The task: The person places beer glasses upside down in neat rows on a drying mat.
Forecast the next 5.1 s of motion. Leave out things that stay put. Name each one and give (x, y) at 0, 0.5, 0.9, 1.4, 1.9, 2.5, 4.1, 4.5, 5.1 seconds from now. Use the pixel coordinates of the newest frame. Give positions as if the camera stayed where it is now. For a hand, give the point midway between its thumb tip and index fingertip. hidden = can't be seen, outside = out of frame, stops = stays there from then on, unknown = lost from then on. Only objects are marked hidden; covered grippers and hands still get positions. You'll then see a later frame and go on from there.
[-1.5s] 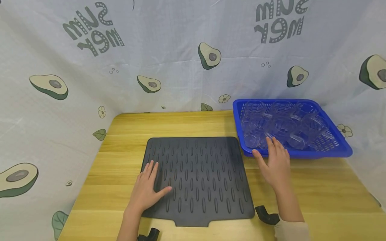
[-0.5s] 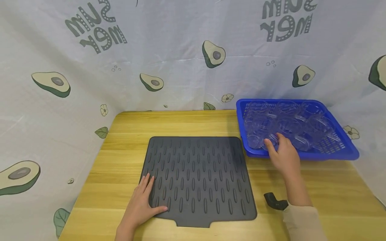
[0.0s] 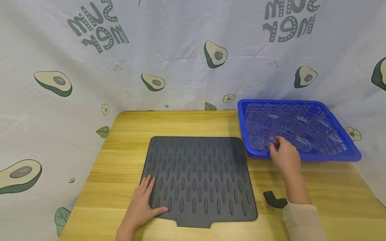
clear beer mug with handle: (262, 135) (262, 136) (262, 135) (261, 135) (259, 134) (261, 132) (266, 127) (266, 126) (255, 127)
right hand: (281, 141) (277, 143) (276, 143) (277, 140) (277, 137) (282, 134) (292, 129) (292, 129) (281, 129)

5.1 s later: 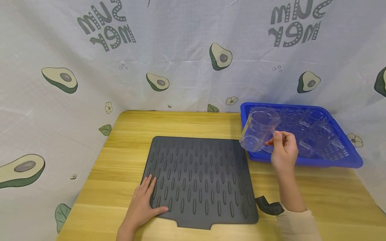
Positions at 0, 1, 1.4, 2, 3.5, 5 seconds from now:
clear beer mug with handle: (259, 129) (245, 132) (241, 133) (233, 136) (222, 139) (212, 143)
right hand: (285, 133) (269, 134) (265, 136) (257, 138) (246, 142) (236, 146)

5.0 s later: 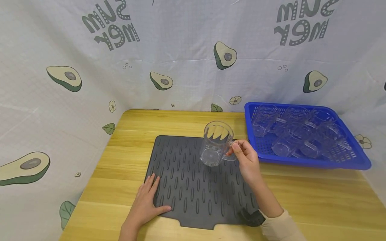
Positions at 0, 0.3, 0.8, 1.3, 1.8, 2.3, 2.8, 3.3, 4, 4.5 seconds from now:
clear beer mug with handle: (216, 143) (215, 144) (213, 145) (212, 146) (211, 147) (207, 154) (204, 161) (202, 165) (198, 174) (196, 177)
right hand: (240, 146) (238, 147) (237, 148) (237, 149) (236, 151) (231, 159) (228, 165) (225, 170) (220, 186) (218, 192)

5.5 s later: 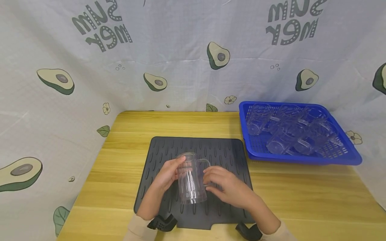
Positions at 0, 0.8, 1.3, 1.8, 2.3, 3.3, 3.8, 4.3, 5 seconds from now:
clear beer mug with handle: (191, 178) (193, 179) (192, 177) (190, 175) (189, 175) (174, 146) (168, 138) stops
left hand: (194, 161) (194, 158) (195, 158) (193, 158) (193, 159) (175, 137) (171, 130) (170, 131) (168, 130)
right hand: (213, 189) (220, 162) (217, 162) (215, 165) (214, 168) (195, 145) (188, 138) (186, 138) (185, 136)

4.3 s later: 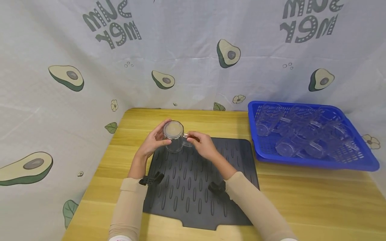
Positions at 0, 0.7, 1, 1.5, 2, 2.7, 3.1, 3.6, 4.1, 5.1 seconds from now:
left hand: (177, 130) (175, 129) (174, 128) (168, 137) (169, 159) (177, 183) (178, 187) (177, 189) unknown
right hand: (193, 137) (192, 136) (192, 136) (201, 137) (215, 145) (246, 155) (275, 152) (309, 147) (334, 145) (323, 145)

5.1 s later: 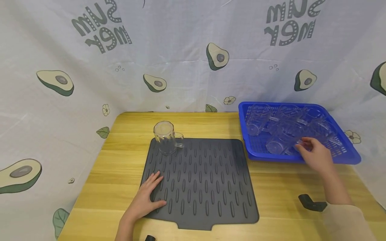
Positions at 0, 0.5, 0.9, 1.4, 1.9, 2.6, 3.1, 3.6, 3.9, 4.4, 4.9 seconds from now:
clear beer mug with handle: (284, 136) (284, 137) (283, 138) (285, 138) (285, 137) (289, 131) (287, 129) (283, 129) (277, 131) (265, 136) (254, 139)
right hand: (309, 141) (308, 142) (306, 144) (306, 140) (307, 139) (311, 132) (310, 130) (307, 131) (303, 134) (289, 142) (279, 145)

